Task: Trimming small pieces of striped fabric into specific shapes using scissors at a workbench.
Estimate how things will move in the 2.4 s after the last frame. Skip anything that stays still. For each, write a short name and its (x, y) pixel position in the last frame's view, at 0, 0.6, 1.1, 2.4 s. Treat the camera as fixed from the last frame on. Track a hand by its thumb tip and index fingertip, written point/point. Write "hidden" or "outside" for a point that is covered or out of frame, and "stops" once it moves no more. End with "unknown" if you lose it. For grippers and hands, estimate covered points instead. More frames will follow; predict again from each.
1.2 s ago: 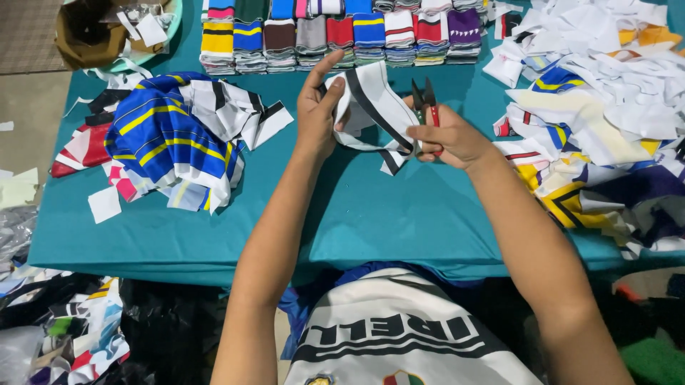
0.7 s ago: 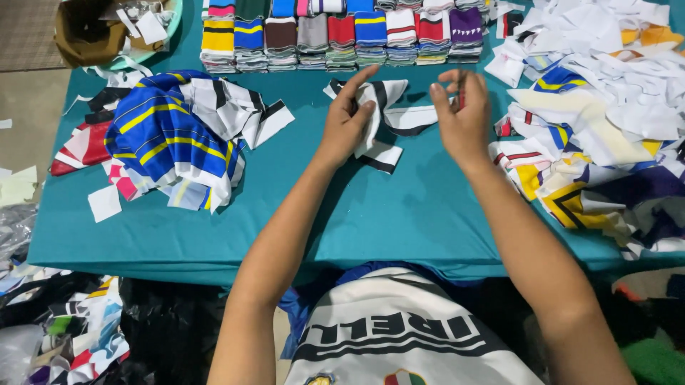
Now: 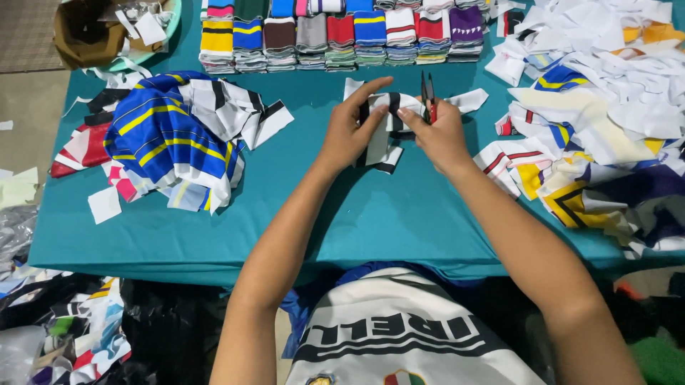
white fabric strip with black stripe: (390, 113) (379, 103) (382, 107) (377, 101)
red-handled thread snips: (429, 101) (409, 118) (398, 128) (397, 126)
left hand: (383, 105)/(390, 74) (372, 99)/(346, 52) (387, 109)/(354, 50) (384, 108)/(334, 49)
right hand: (401, 108)/(407, 113) (412, 103)/(393, 120) (401, 112)/(398, 130) (399, 110)/(390, 124)

